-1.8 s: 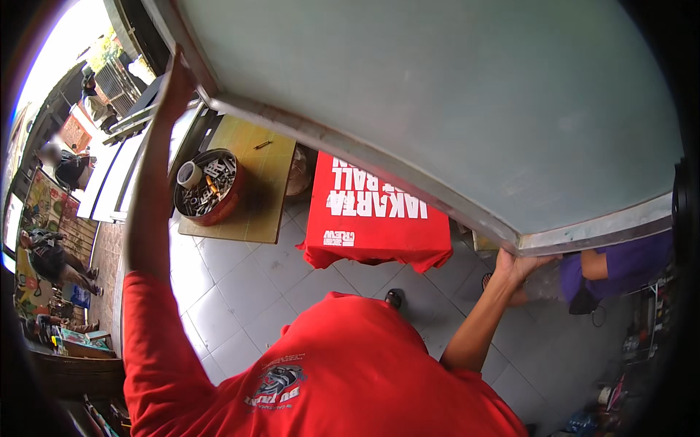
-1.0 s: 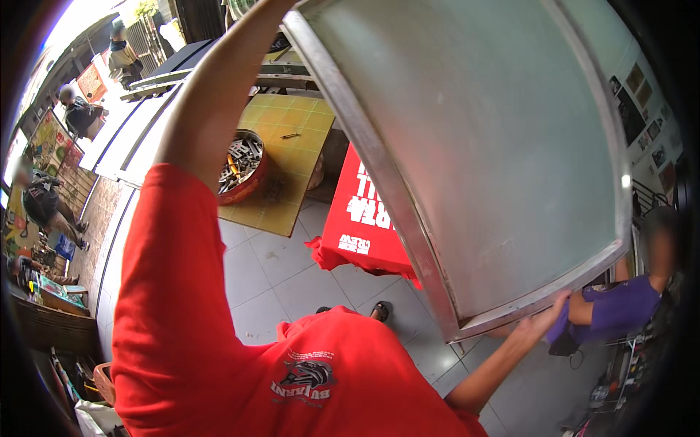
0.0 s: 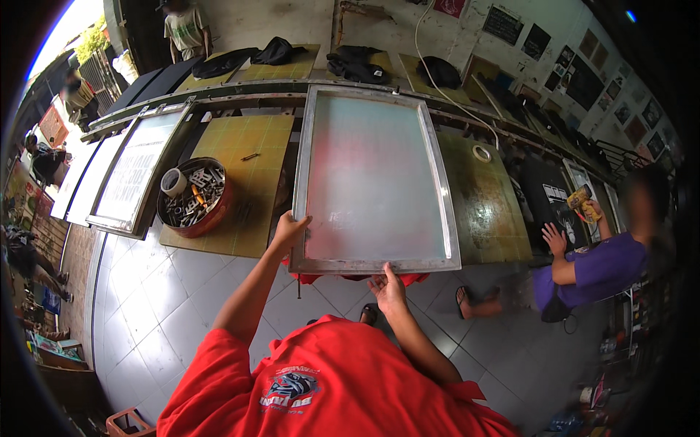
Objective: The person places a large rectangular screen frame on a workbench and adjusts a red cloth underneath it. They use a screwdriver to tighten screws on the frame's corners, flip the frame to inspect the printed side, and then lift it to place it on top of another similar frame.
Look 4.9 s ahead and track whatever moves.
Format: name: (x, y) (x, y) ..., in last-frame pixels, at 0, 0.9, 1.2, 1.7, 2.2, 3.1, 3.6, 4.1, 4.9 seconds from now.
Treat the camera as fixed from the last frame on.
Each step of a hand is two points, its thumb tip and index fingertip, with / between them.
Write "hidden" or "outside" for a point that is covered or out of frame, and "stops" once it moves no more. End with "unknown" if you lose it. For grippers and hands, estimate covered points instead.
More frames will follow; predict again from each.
long metal bolt: (299, 287) hidden hidden (300, 272) (302, 272) (299, 269) (292, 273) (283, 274) (292, 274)
left hand: (310, 218)/(307, 218) (310, 204)/(292, 207) (283, 243)/(280, 253) (299, 276)/(302, 282) (302, 276)/(307, 283) (305, 274)/(308, 283) (295, 279)/(300, 284) (284, 280)/(286, 286) (297, 277)/(292, 285)
right hand: (388, 264)/(383, 267) (388, 253)/(380, 269) (408, 274)/(403, 280) (433, 287)/(430, 290) (383, 319)/(383, 322) (398, 313)/(398, 316) (408, 312)/(408, 316) (408, 336)/(411, 340) (420, 321)/(418, 324)

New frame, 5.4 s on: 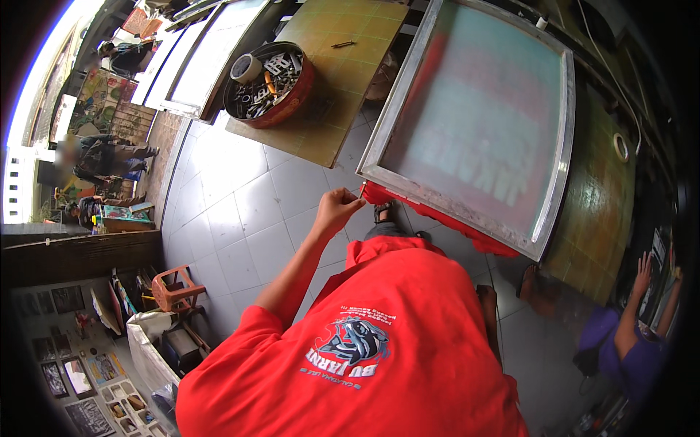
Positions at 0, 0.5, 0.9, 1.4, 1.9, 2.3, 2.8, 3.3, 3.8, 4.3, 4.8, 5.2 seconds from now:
long metal bolt with nut: (343, 45) (343, 45) (343, 45) (343, 45) (343, 45) (343, 45) (343, 45) (343, 45) (343, 45) (343, 45) (343, 45) (356, 32)
left hand: (362, 201)/(356, 202) (359, 197)/(362, 203) (360, 196)/(364, 204) (358, 193)/(366, 205) (362, 194)/(356, 198) (361, 202)/(351, 197) (355, 196)/(360, 206) (361, 195)/(362, 198) (365, 199)/(353, 198) (334, 133)/(327, 139) (337, 42)/(335, 39) (350, 31)/(348, 31)
right hand: (479, 286)/(478, 287) (477, 286)/(475, 287) (476, 286)/(474, 288) (477, 287)/(474, 287) (477, 284)/(476, 286) (478, 286)/(474, 288) (476, 288)/(474, 290) (475, 285)/(472, 288) (474, 285)/(471, 285) (469, 284)/(469, 286) (439, 305)/(438, 305) (422, 301)/(421, 302)

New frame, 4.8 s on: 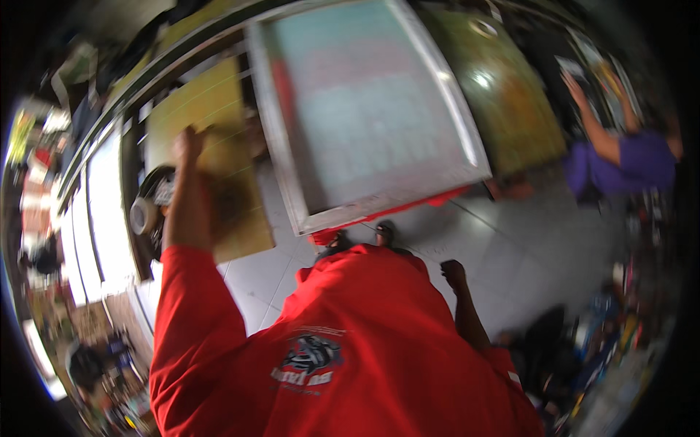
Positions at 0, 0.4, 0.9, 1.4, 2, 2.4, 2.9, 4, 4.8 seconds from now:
long metal bolt with nut: (206, 130) (207, 115) (341, 149) (474, 201) (472, 194) (472, 191) (473, 191) (416, 292) (448, 303)
left hand: (197, 134)/(193, 132) (201, 117)/(199, 118) (402, 226)/(406, 222) (418, 212)/(418, 188) (310, 222)/(303, 213) (305, 220)/(298, 213) (292, 223)/(286, 216) (412, 287)/(408, 273) (465, 167)/(451, 149)
right hand: (442, 265)/(442, 266) (428, 276)/(428, 277) (421, 237)/(425, 229) (477, 210)/(475, 209) (478, 203)/(476, 204) (477, 200)/(474, 202) (477, 197)/(474, 200) (427, 297)/(423, 297) (454, 307)/(454, 309)

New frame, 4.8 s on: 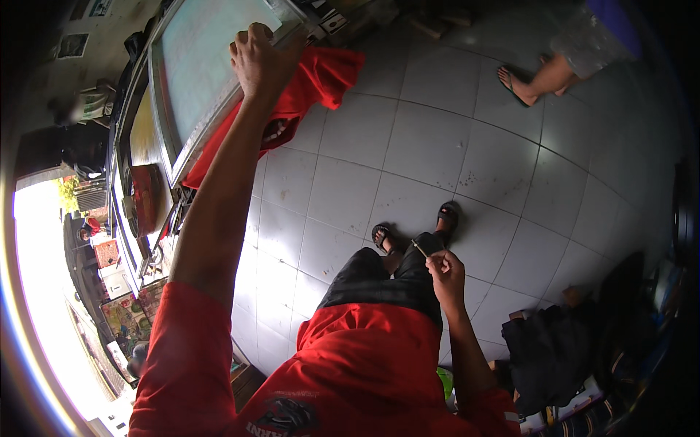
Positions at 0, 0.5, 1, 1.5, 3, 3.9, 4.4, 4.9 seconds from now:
large aluminium screen-printing frame: (202, 60) (202, 60) (202, 60) (202, 60) (201, 45) (207, 46) (215, 50) (215, 51)
long metal bolt with nut: (421, 251) (428, 234) (340, 202) (308, 212) (198, 136) stops
left hand: (304, 38)/(266, 33) (295, 57)/(268, 46) (348, 212)/(365, 202) (310, 219)/(325, 216) (203, 138)/(203, 136) stops
right hand: (427, 258)/(430, 261) (433, 242)/(435, 244) (356, 213)/(356, 212) (325, 223)/(329, 216) (324, 39)/(318, 35) (323, 42)/(336, 34) (316, 41)/(327, 35) (325, 33)/(331, 35)

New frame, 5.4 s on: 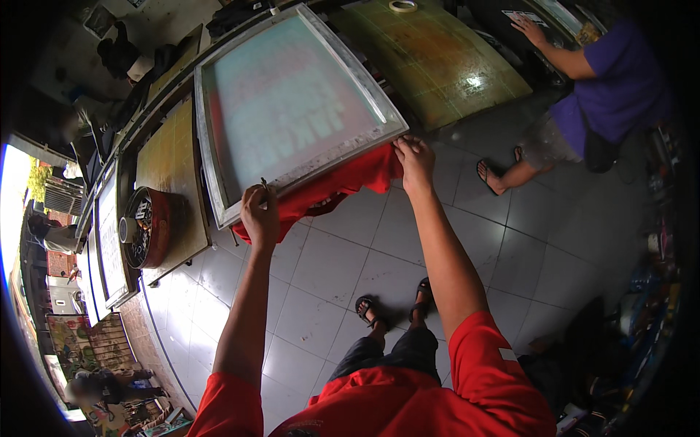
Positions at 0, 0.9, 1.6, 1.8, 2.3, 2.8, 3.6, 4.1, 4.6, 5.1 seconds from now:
large aluminium screen-printing frame: (287, 109) (285, 109) (283, 105) (282, 103) (281, 98) (283, 97) (281, 98) stops
long metal bolt with nut: (265, 187) (266, 186) (271, 188) (273, 188) (271, 192) (267, 193) (268, 193) (372, 166) (406, 164) (405, 154)
left hand: (271, 190)/(268, 192) (272, 191)/(269, 194) (274, 191)/(271, 191) (275, 192)/(273, 191) (274, 195)/(271, 194) (272, 195)/(268, 196) (273, 195)/(270, 196) (383, 173)/(388, 178) (415, 171)/(415, 181) (406, 159)/(414, 164)
right hand: (401, 138)/(402, 137) (395, 138)/(402, 137) (397, 141)/(401, 138) (398, 142)/(402, 141) (397, 146)/(398, 145) (398, 149)/(396, 147) (421, 157)/(415, 150) (387, 200)/(387, 195) (416, 179)/(420, 186) (410, 162)/(405, 167)

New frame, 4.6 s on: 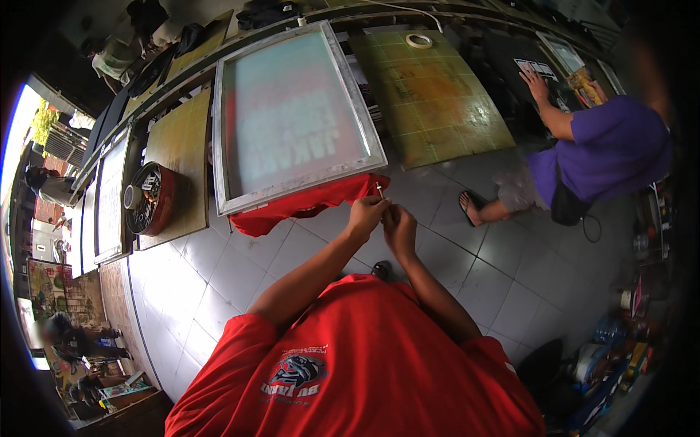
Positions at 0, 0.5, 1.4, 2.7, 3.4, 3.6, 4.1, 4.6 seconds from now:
left hand: (387, 200)/(386, 207) (383, 187)/(390, 192) (382, 190)/(388, 193) (385, 184)/(386, 185) (383, 181)/(384, 185) stops
right hand: (385, 207)/(388, 213) (384, 192)/(381, 194) (380, 192)/(382, 193) (392, 191)/(385, 194) (390, 188)/(383, 194) stops

